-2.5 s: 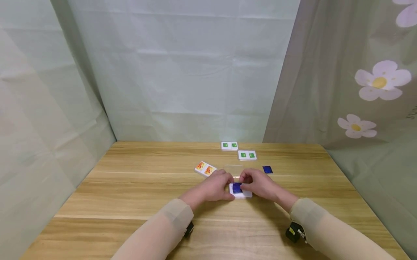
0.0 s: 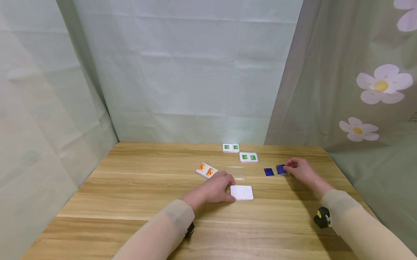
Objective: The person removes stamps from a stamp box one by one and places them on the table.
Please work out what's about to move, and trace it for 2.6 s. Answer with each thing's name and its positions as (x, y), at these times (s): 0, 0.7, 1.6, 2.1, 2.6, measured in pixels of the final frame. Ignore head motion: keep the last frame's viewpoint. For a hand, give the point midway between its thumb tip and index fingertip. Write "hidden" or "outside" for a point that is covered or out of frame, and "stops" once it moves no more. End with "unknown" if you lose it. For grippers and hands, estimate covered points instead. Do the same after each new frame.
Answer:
right hand: (278, 168) (277, 169) (277, 169) (277, 167) (258, 174)

